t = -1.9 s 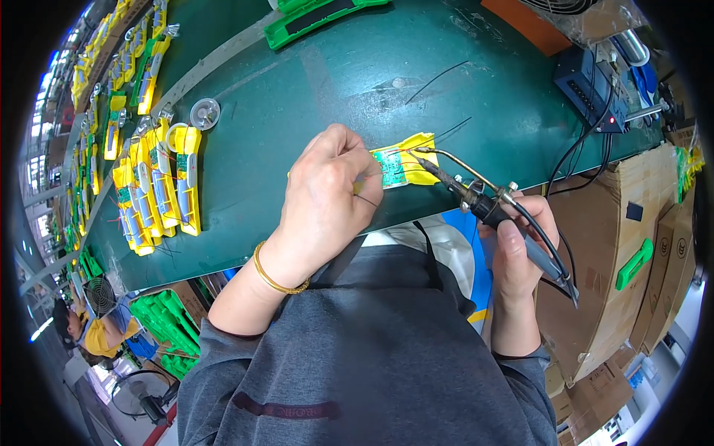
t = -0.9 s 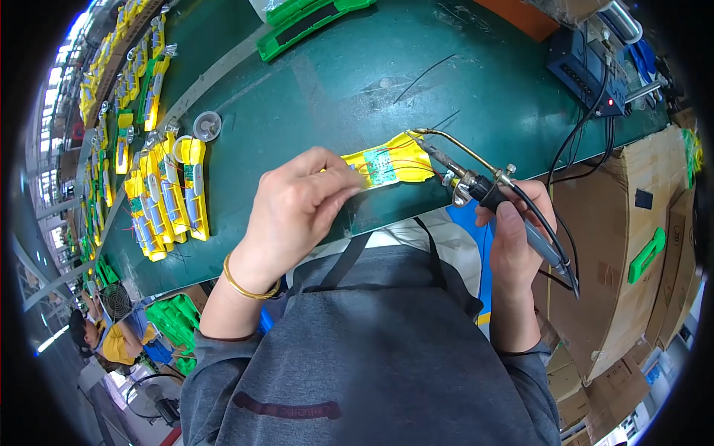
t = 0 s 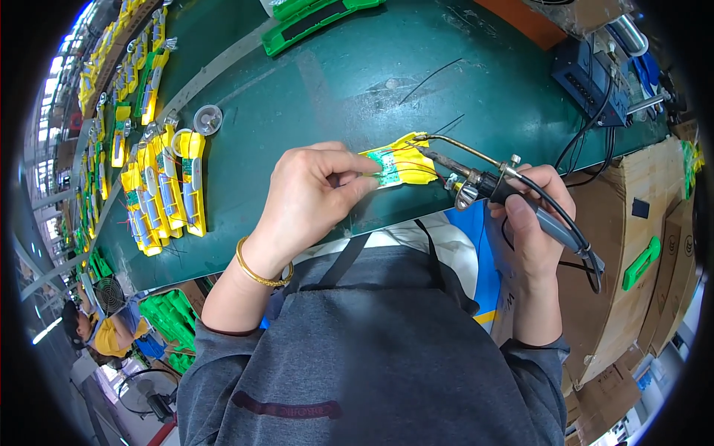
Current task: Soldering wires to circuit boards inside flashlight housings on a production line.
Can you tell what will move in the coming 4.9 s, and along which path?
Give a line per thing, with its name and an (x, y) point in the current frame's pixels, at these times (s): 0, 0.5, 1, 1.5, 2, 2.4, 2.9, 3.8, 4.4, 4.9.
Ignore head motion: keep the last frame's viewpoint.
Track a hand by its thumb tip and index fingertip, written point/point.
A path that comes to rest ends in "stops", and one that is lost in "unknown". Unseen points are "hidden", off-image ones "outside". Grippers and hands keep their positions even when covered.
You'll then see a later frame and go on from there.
soldering iron with solder feed tube: (499, 190) (492, 199) (488, 203) (484, 201) (523, 164) (551, 167) (575, 155) (452, 78) (434, 155) (424, 165)
yellow flashlight housing with circuit board: (383, 167) (384, 166) (387, 164) (387, 165) (388, 162) (343, 202) stops
green flashlight housing with dark panel: (316, 20) (316, 20) (316, 20) (316, 20) (316, 20) (316, 20) (373, 107) (375, 112) (365, 158) (374, 160)
left hand: (365, 183)/(368, 180) (370, 181)/(371, 175) (372, 180)/(368, 176) (373, 178)/(370, 175) (371, 173)/(371, 173) (369, 143)/(368, 132) (345, 141)/(345, 131) (342, 141)/(341, 131) (313, 173)/(311, 168) (314, 164)/(311, 172)
right hand: (507, 200)/(512, 186) (486, 203)/(498, 193) (478, 209)/(490, 194) (482, 213)/(490, 198) (540, 170)/(531, 158) (566, 168)/(556, 160) (594, 167)/(581, 151) (470, 75)/(454, 77) (431, 162)/(440, 148) (413, 170)/(426, 159)

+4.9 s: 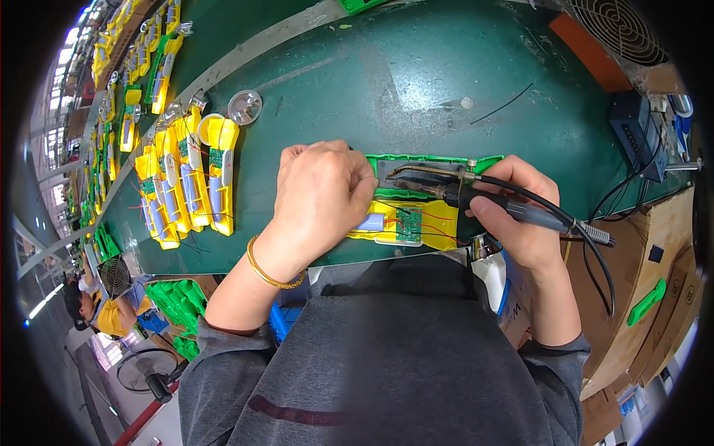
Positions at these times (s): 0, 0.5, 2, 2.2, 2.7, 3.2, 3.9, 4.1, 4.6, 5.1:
soldering iron with solder feed tube: (480, 200) (474, 198) (555, 189) (546, 178) (521, 171) (522, 173) (549, 170) (529, 172) (549, 183) (569, 196)
green flashlight housing with dark panel: (413, 176) (413, 176) (413, 176) (413, 176) (425, 170) (450, 175) (447, 181) (451, 185) (459, 179) (483, 184)
left hand: (361, 177)/(356, 186) (361, 179)/(354, 186) (346, 167)/(346, 157) (376, 201)/(377, 191) (435, 217)/(437, 208) (443, 184)/(433, 179) (445, 224)/(454, 214) (459, 231)/(462, 227) (448, 193)/(445, 192) (431, 182)/(429, 178)
right hand: (468, 203)/(483, 194) (467, 201)/(474, 192) (578, 199)/(563, 183) (568, 184)/(552, 173) (544, 177)/(529, 169) (548, 179)/(532, 171) (573, 178)/(558, 170) (557, 176)/(542, 170) (573, 187)/(557, 177) (592, 197)/(575, 187)

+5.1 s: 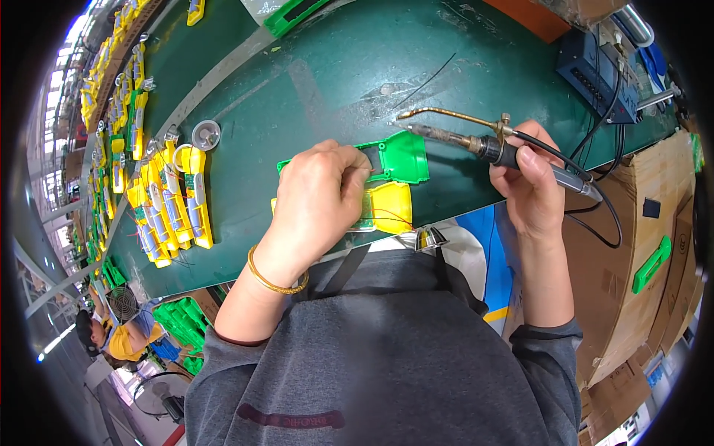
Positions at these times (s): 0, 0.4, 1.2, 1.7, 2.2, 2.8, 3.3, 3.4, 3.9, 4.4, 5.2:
soldering iron with solder feed tube: (500, 153) (486, 159) (482, 155) (475, 157) (480, 147) (474, 141) (480, 139) (475, 139) (479, 140) (499, 143) (497, 144)
left hand: (357, 171)/(355, 168) (357, 174)/(355, 170) (361, 168)/(361, 164) (364, 166)/(360, 170) (366, 170)/(365, 171) (369, 165)/(367, 167) (368, 169)/(369, 168) (368, 169)/(368, 168) (373, 167)/(370, 169) (375, 165)/(371, 169) (376, 166)/(376, 169)
right hand: (526, 146)/(508, 143) (490, 155)/(492, 147) (484, 154)/(488, 145) (473, 158)/(480, 151) (482, 142)/(487, 136) (476, 140)/(480, 132) (482, 137)/(487, 127) (478, 139)/(483, 129) (480, 138)/(486, 131) (503, 140)/(505, 131) (498, 143)/(501, 135)

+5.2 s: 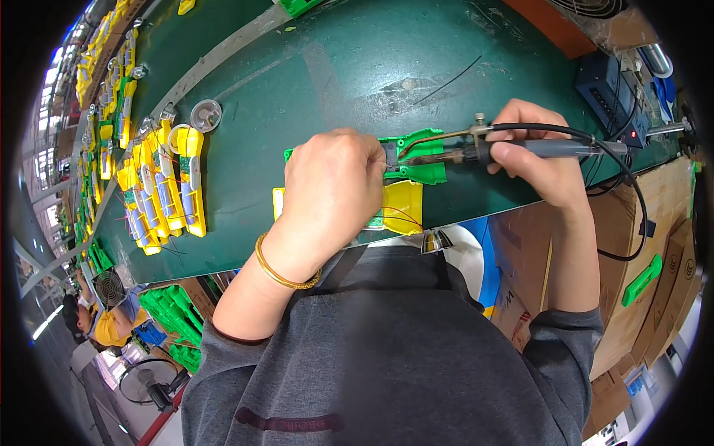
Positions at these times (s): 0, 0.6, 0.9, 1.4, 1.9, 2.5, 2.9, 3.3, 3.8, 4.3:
soldering iron with solder feed tube: (491, 151) (529, 134) (554, 167) (524, 171) (529, 167) (551, 167) (552, 146) (554, 144) (549, 142) (572, 181)
yellow flashlight housing with circuit board: (385, 210) (385, 210) (385, 210) (385, 210) (385, 210) (340, 258) (136, 75) (131, 80) (124, 89) (116, 102)
green flashlight housing with dark panel: (389, 156) (389, 156) (389, 156) (389, 156) (374, 162) (368, 210) (125, 60) (127, 78) stops
yellow flashlight housing with circuit board: hidden hidden hidden hidden outside outside outside outside outside (251, 131)
yellow flashlight housing with circuit board: (186, 6) (186, 6) (186, 6) (186, 6) (186, 6) (186, 6) (186, 6) (186, 6) outside (189, 129)
left hand: (369, 163)/(369, 166) (371, 165)/(372, 167) (371, 171)/(371, 173) (378, 178)/(378, 177) (335, 162)/(334, 134) (329, 259)/(318, 216) (138, 70)/(114, 76) outside/(149, 2) outside/(193, 4) (244, 183)/(218, 153)
right hand: (492, 151)/(496, 142) (550, 129)/(534, 122) (578, 178)/(559, 158) (552, 182)/(528, 166) (553, 177)/(533, 160) (567, 168)/(558, 155) (574, 156)/(565, 145) (571, 150)/(562, 139) (567, 153)/(557, 133) (588, 196)/(578, 177)

